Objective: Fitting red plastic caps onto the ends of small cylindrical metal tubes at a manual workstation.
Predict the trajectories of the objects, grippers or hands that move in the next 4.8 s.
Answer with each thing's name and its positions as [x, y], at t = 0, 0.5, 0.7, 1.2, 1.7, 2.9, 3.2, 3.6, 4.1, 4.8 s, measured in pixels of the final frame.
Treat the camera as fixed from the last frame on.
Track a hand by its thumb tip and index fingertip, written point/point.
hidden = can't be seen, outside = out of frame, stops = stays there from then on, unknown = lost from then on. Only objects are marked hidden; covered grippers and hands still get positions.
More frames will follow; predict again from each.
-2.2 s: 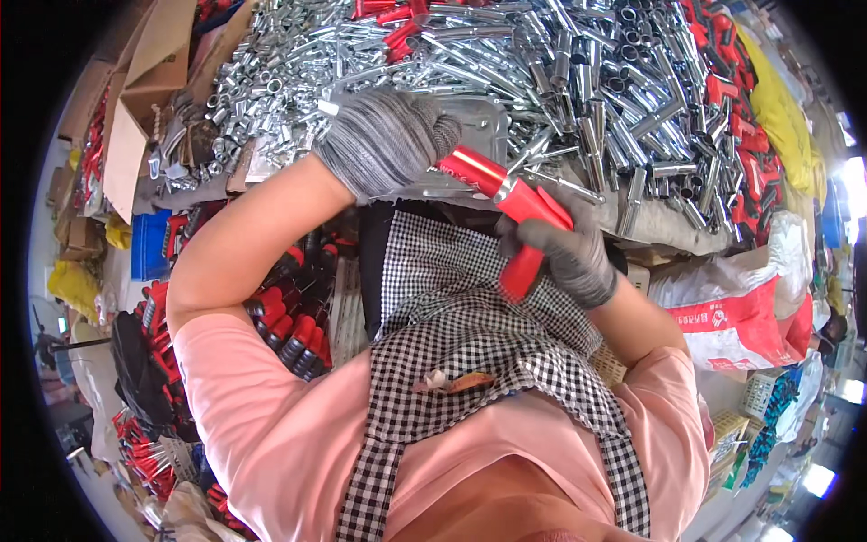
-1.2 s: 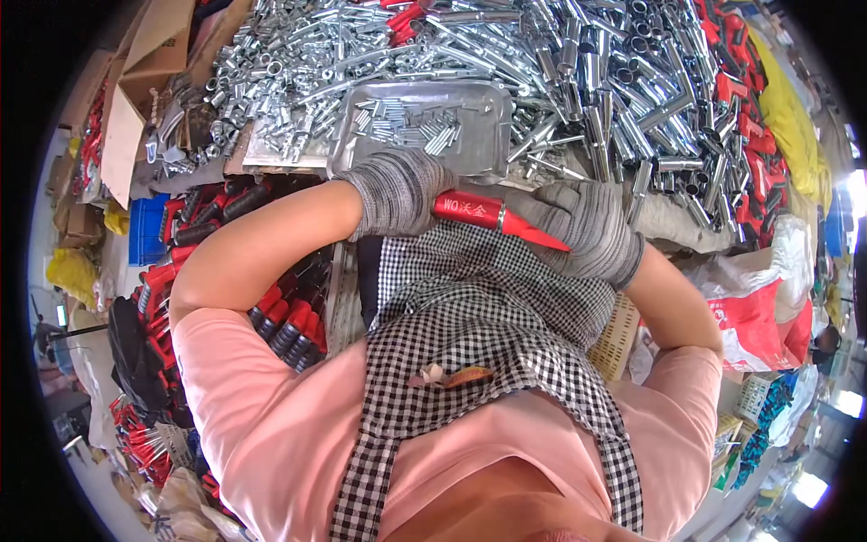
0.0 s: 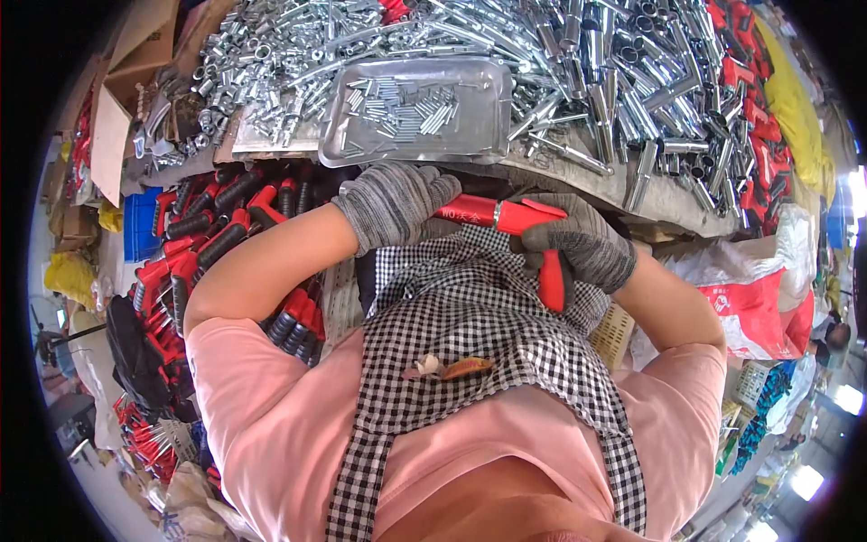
red pistol-grip tool with chrome barrel: [471, 210] [463, 240] [462, 251] [467, 206] [471, 187] [467, 203] [468, 198] [465, 210] [477, 168] [465, 196]
left hand: [448, 233]/[441, 192] [434, 255]/[432, 239] [435, 273]/[431, 257] [429, 181]/[429, 165] [427, 195]/[426, 176] [429, 222]/[431, 201] [428, 213]/[430, 195] [427, 222]/[426, 202] [429, 172]/[438, 152] [428, 202]/[423, 182]
right hand: [529, 243]/[508, 221] [522, 267]/[498, 224] [532, 276]/[496, 236] [530, 234]/[497, 229] [522, 221]/[505, 174] [543, 235]/[507, 192] [527, 234]/[503, 186] [520, 240]/[503, 193] [537, 213]/[512, 179] [521, 240]/[508, 203]

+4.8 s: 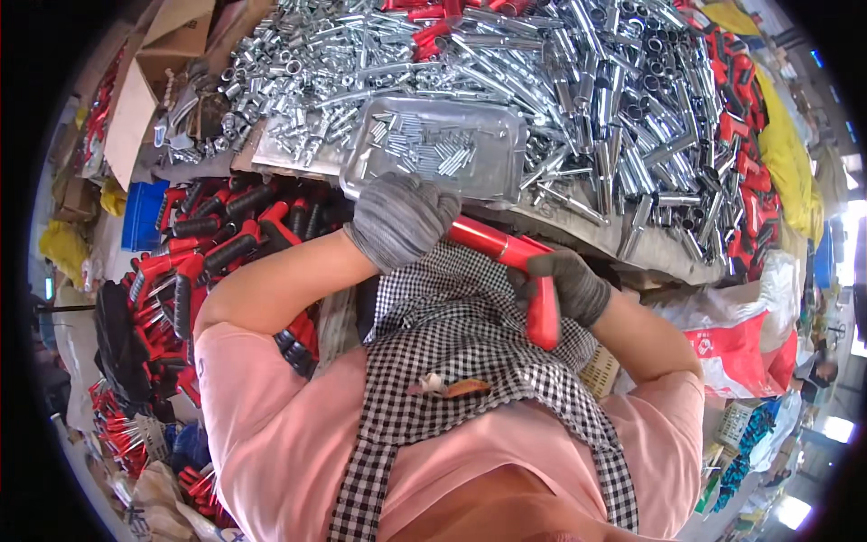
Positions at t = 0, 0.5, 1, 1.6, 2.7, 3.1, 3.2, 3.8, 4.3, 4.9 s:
red pistol-grip tool with chrome barrel: [477, 236] [481, 249] [488, 223] [437, 176] [381, 229] [379, 275] [367, 268] [361, 241] [364, 231] [371, 235]
small stepped metal fitting: hidden hidden hidden hidden hidden hidden hidden hidden [406, 85] [367, 192]
left hand: [441, 238]/[437, 218] [458, 275]/[483, 243] [455, 210]/[455, 194] [408, 121]/[407, 99] [351, 168]/[346, 178] [371, 274]/[377, 279] [371, 259]/[394, 265] [372, 228]/[408, 212] [376, 206]/[402, 187] [380, 222]/[393, 184]
right hand: [525, 281]/[516, 246] [534, 274]/[516, 255] [534, 292]/[527, 232] [487, 251]/[483, 200] [400, 299]/[391, 214] [431, 186]/[420, 156] [423, 123]/[416, 102] [344, 73]/[349, 69] [405, 107]/[383, 99] [373, 186]/[327, 142]

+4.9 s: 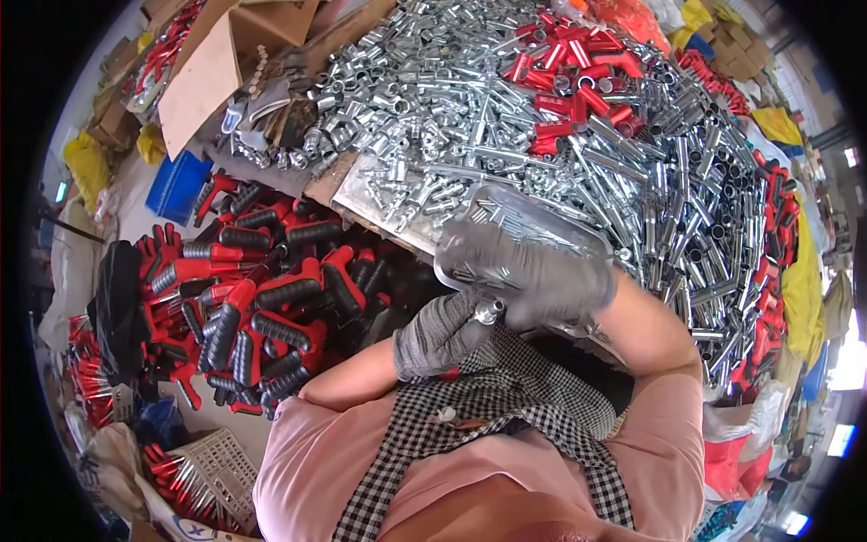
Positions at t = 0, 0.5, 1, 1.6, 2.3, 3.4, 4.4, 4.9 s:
red pistol-grip tool with chrome barrel: [467, 339] [462, 339] [479, 336] [517, 371] [529, 379] [529, 378] [527, 368] [539, 369]
small stepped metal fitting: [488, 310] [491, 308] [525, 308] [570, 355] [585, 377] hidden [592, 366] hidden
short metal collar nut: hidden hidden [567, 269] [562, 357] [571, 376] [571, 379] [573, 360] [581, 372]
left hand: [482, 332]/[498, 294] [488, 331]/[499, 300] [506, 345]/[518, 308] [537, 383]/[548, 352] [540, 391]/[554, 365] [549, 394]/[565, 373] [545, 384]/[560, 354] [554, 384]/[563, 354]
right hand: [492, 303]/[457, 242] [459, 154]/[451, 145] [564, 285]/[563, 256] [585, 361]/[594, 316] [575, 402]/[585, 376] [588, 396]/[584, 389] [596, 378]/[608, 333] [579, 391]/[581, 367]

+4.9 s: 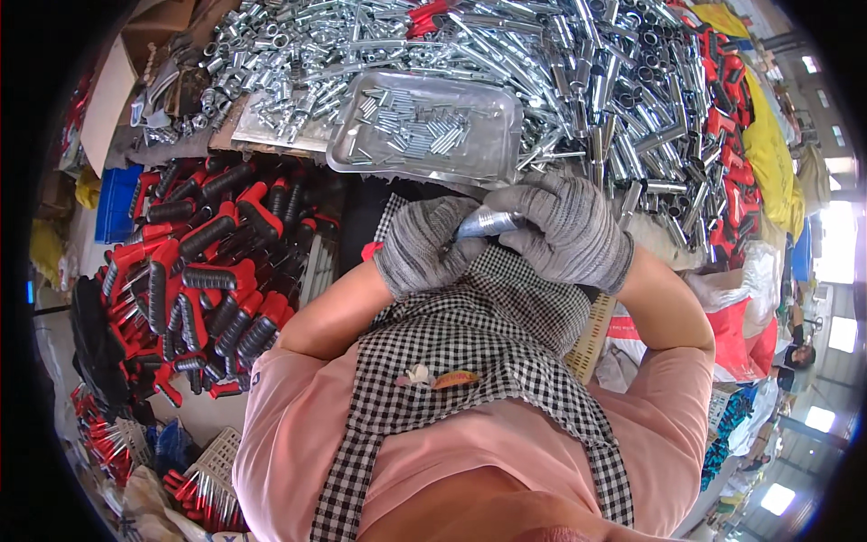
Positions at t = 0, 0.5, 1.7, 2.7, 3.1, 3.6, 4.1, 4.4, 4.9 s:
red pistol-grip tool with chrome barrel: [458, 232] [464, 243] [499, 290] hidden hidden [488, 268] [564, 321] [586, 340] [562, 353]
left hand: [480, 245]/[481, 208] [400, 184]/[411, 196] [500, 255]/[506, 263] [433, 308]/[442, 301] [488, 282]/[499, 278] [420, 203]/[434, 219] [592, 343]/[602, 325] [529, 251]/[551, 201] [392, 106]/[380, 88]
right hand: [505, 239]/[493, 205] [524, 307]/[507, 253] [498, 276]/[495, 270] [460, 228]/[453, 219] [483, 242]/[473, 229] [532, 310]/[521, 264] [521, 342]/[509, 306] [567, 342]/[570, 334] [557, 316]/[557, 312]

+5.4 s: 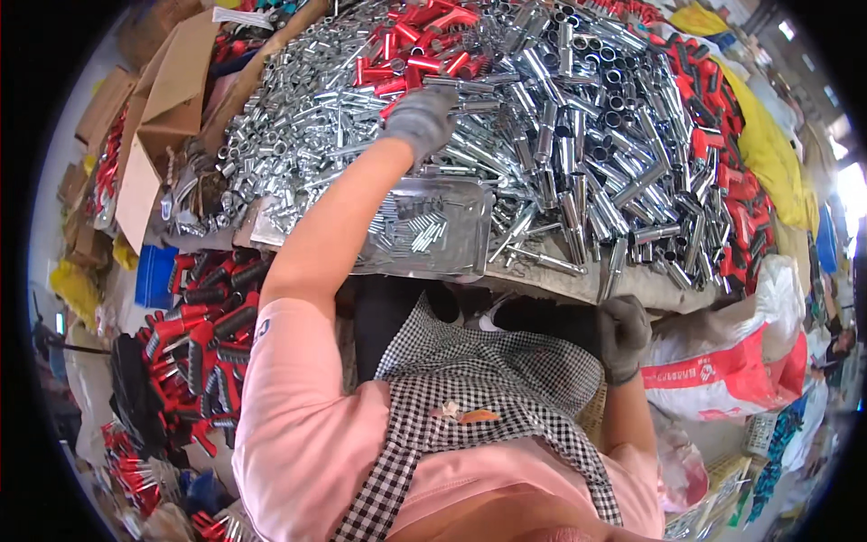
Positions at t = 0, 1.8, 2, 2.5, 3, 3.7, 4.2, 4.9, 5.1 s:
chrome plunger rod: hidden [479, 211] [481, 216] [484, 246] [469, 285] [473, 308] [494, 296] [491, 296] [481, 279]
left hand: [452, 117]/[449, 101] [392, 224]/[400, 205] [425, 195]/[433, 168] [483, 247]/[481, 217] [458, 264]/[465, 244] [477, 299]/[479, 264] [499, 307]/[509, 254] [493, 298]/[506, 253] [481, 285]/[490, 238]
right hand: [605, 312]/[606, 308] [465, 201]/[462, 188] [479, 235]/[469, 229] [470, 279]/[474, 243] [484, 309]/[449, 305] [481, 331]/[460, 307] [499, 322]/[477, 292] [494, 318]/[489, 265] [477, 317]/[482, 255]

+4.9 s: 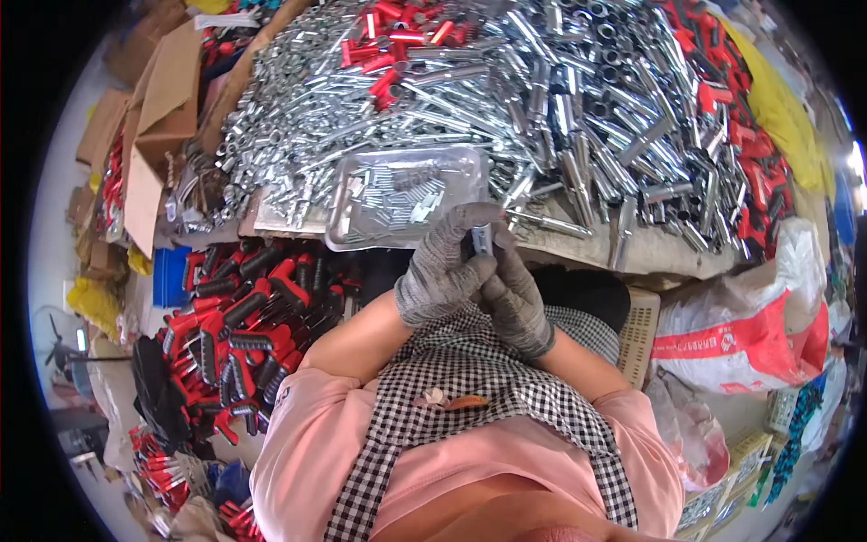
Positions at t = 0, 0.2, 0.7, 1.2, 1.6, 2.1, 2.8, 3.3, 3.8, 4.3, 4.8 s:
chrome plunger rod: [485, 260] [473, 242] [441, 196] [508, 176] [497, 177] [426, 153] hidden hidden [450, 153] [473, 82] hidden
bunch of chrome rods: hidden hidden [459, 70] [459, 70] [459, 70] [442, 76] [465, 52] [464, 58] [467, 58] [465, 20] [462, 16]
left hand: [487, 262]/[495, 213] [472, 249]/[478, 199] [445, 199]/[439, 143] [330, 126]/[326, 123] [364, 136]/[375, 110] [386, 104]/[389, 77] [418, 13]/outside [433, 128]/[451, 88] [424, 93]/[454, 75] [424, 34]/[433, 13] [410, 24]/[411, 14]
right hand: [489, 283]/[484, 229] [472, 283]/[475, 218] [442, 218]/[443, 180] [499, 198]/[503, 178] [490, 199]/[496, 171] [452, 145]/[441, 131] [471, 42]/[464, 25] [481, 19]/[483, 7] [476, 133]/[455, 121] [486, 69]/[476, 64] [472, 34]/[473, 27]

